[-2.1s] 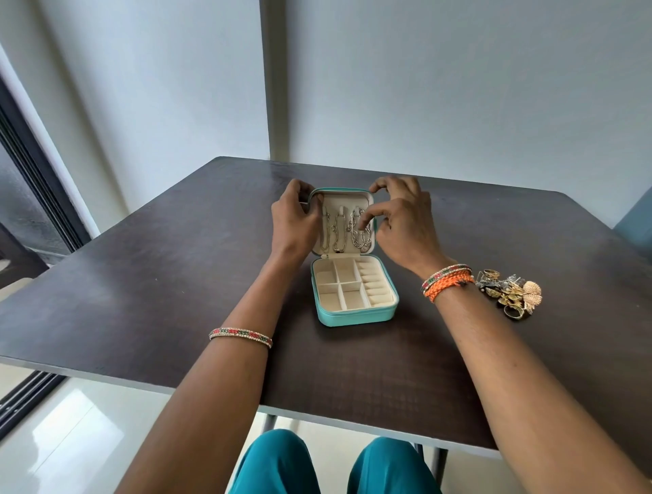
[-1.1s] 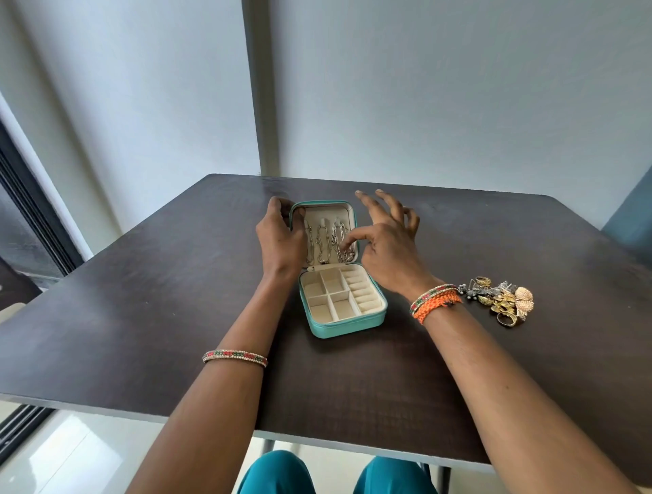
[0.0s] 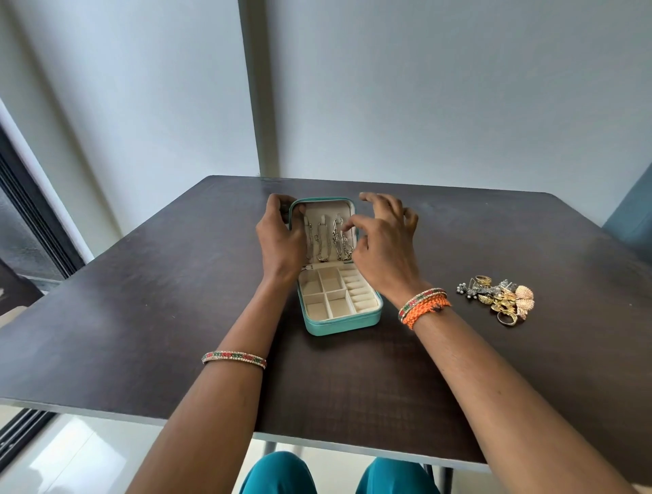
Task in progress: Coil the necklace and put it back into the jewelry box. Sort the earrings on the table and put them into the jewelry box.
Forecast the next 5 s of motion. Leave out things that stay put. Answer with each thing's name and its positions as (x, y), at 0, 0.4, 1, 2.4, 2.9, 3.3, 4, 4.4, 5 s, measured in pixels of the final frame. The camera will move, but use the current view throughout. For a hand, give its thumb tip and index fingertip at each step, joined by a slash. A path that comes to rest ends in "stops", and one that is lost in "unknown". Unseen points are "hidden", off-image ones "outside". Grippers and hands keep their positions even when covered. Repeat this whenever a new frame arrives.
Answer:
teal jewelry box: (333, 268) (333, 268) (333, 269) (344, 275) stops
silver chain necklace: (341, 239) (341, 238) (338, 239) (357, 251) stops
pile of gold and silver earrings: (501, 299) (501, 299) (501, 299) (501, 299) (507, 298) (527, 310) (565, 333) stops
left hand: (298, 206)/(297, 204) (299, 207)/(298, 204) (298, 208)/(296, 213) (338, 207)/(353, 201) (462, 277)/(466, 257) (476, 297)/(482, 293) (457, 286)/(481, 283) (445, 288)/(466, 273) (472, 267)/(470, 265)
right hand: (368, 240)/(345, 230) (364, 247)/(343, 241) (363, 247)/(343, 247) (420, 254)/(406, 248) (498, 301)/(493, 281) (523, 299)/(514, 296) (588, 311)/(556, 300) (519, 280)/(500, 277) (483, 269)/(481, 271)

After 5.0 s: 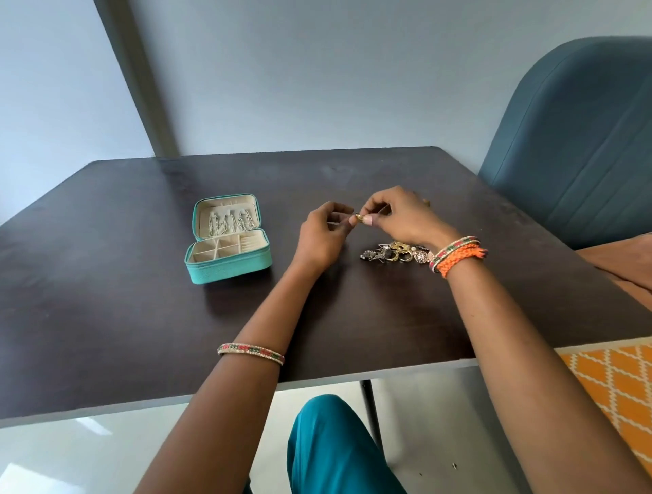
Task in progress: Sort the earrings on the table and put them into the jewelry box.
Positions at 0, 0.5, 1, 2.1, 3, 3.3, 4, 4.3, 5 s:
small gold earring: (359, 217) (317, 178) (240, 227) (248, 240) stops
left hand: (352, 218)/(351, 216) (285, 176)/(293, 175) (200, 245)/(211, 229) (199, 245)/(218, 233) (197, 245)/(218, 233) (199, 244)/(218, 233) (244, 237)/(253, 238) (386, 260)/(387, 254) (401, 261)/(392, 256)
right hand: (362, 217)/(359, 220) (322, 181)/(315, 182) (246, 222)/(243, 233) (252, 232)/(262, 229) (253, 230)/(253, 235) (243, 239)/(247, 240) (353, 219)/(348, 226) (412, 260)/(406, 252) (402, 250)/(401, 255)

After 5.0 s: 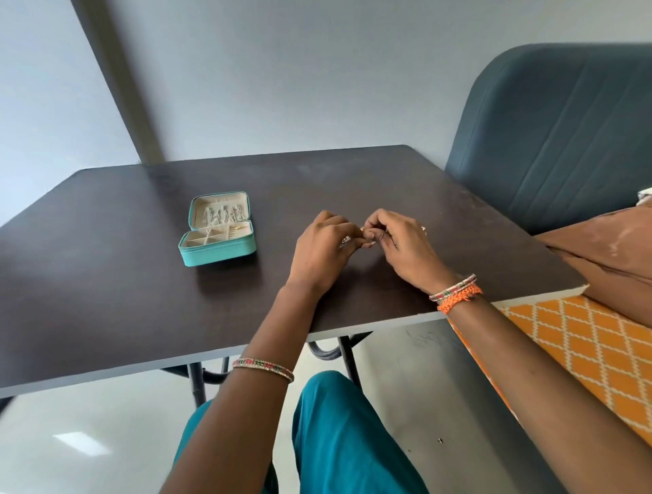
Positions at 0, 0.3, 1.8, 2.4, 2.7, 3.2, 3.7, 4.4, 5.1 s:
small gold earring: (366, 234) (356, 236) (269, 211) (252, 228) stops
left hand: (369, 239)/(362, 236) (351, 232)/(354, 228) (171, 227)/(183, 216) (192, 247)/(197, 228) (197, 250)/(203, 230) (195, 250)/(204, 231) (196, 249)/(205, 232) (191, 242)/(196, 230) (332, 231)/(341, 223)
right hand: (370, 229)/(369, 234) (353, 245)/(354, 232) (268, 212)/(265, 215) (259, 225)/(252, 226) (253, 223)/(252, 233) (247, 226)/(261, 239) (248, 233)/(253, 223) (266, 216)/(279, 214) (373, 211)/(365, 214)

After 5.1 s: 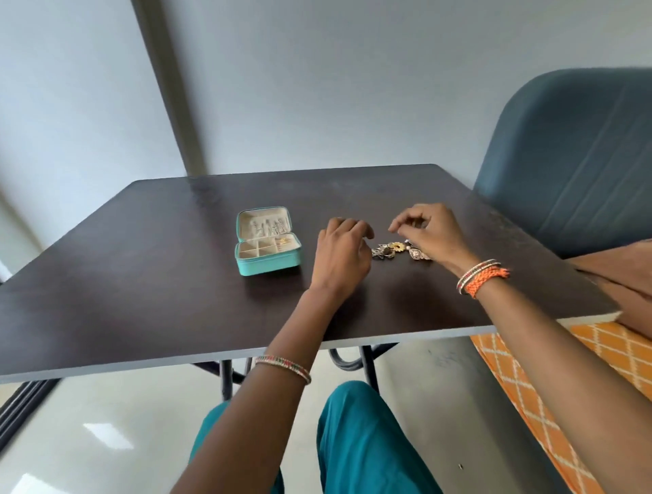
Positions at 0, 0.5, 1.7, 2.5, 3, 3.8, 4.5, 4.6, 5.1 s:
small gold earring: hidden (395, 246) (383, 250) (375, 248) (288, 231) (281, 246) (281, 245) (283, 247) (284, 249)
left hand: (359, 245)/(369, 238) (374, 259)/(379, 238) (370, 257)/(376, 242) (366, 249)/(368, 237) (283, 232)/(283, 231) (243, 253)/(242, 232) stops
right hand: (399, 228)/(392, 231) (391, 249)/(393, 245) (386, 253)/(383, 250) (369, 253)/(369, 240) (285, 241)/(283, 226) (284, 252)/(280, 241) (288, 246)/(280, 241) (292, 246)/(285, 240) (306, 234)/(284, 247)

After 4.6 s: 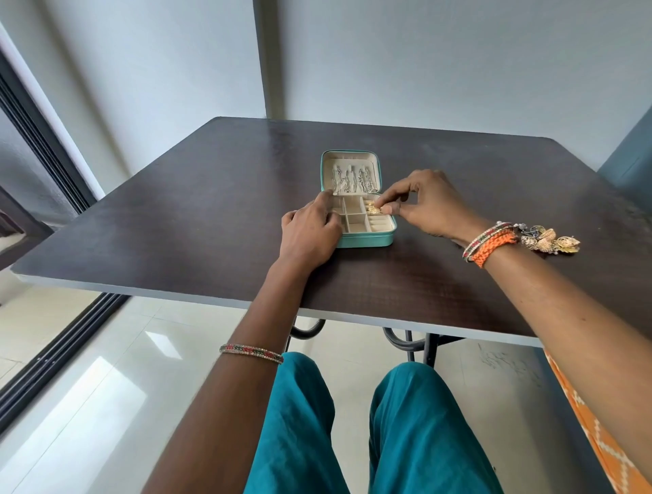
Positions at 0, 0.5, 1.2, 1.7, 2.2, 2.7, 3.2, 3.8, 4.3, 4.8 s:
small gold earring: hidden hidden hidden hidden hidden (536, 241) (518, 239) (512, 224) (509, 204) (400, 193)
pile of gold and silver earrings: (542, 239) (542, 239) (542, 239) (542, 239) (556, 254) (539, 253) stops
left hand: (330, 208)/(332, 187) (330, 209)/(331, 185) (351, 205)/(354, 191) (504, 230)/(501, 199) (521, 251)/(517, 239) (500, 243)/(494, 235) (508, 235)/(503, 228) (508, 230)/(497, 233) (495, 209)/(497, 205) (345, 185)/(345, 160)
right hand: (385, 210)/(378, 202) (403, 198)/(375, 209) (474, 193)/(429, 190) (586, 250)/(588, 223) (546, 259)/(544, 254) (541, 239)/(536, 241) (520, 240)/(520, 240) (509, 228)/(518, 215) (503, 214)/(504, 199) (401, 191)/(399, 195)

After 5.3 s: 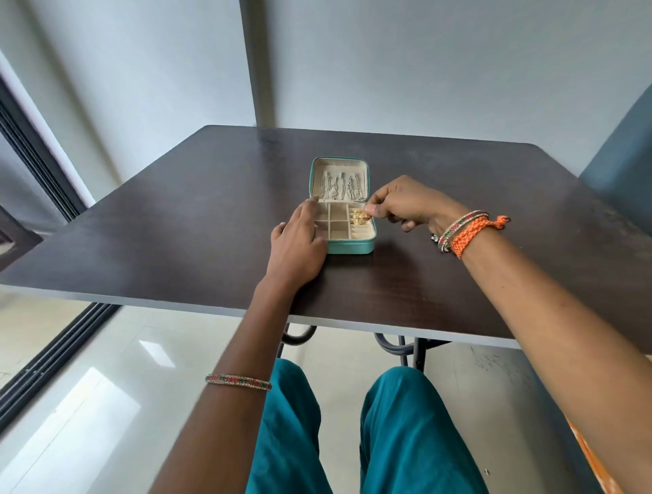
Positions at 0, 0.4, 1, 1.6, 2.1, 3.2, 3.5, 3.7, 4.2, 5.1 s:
dark silver beaded earring: hidden hidden hidden hidden (461, 248) (458, 248) (475, 254) stops
left hand: (311, 229)/(317, 198) (312, 229)/(319, 202) (313, 228)/(318, 200) (323, 218)/(327, 198) (424, 221)/(435, 202) (433, 236)/(442, 228) (432, 238)/(444, 230) (421, 233)/(437, 221) (423, 227)/(433, 229) (441, 213)/(443, 212)
right hand: (368, 211)/(366, 218) (362, 216)/(372, 220) (355, 226)/(371, 214) (399, 194)/(413, 196) (513, 217)/(529, 220) (462, 248)/(458, 243) (492, 253)/(487, 250) (500, 252)/(495, 243) (438, 225)/(436, 228) (503, 229)/(482, 211)

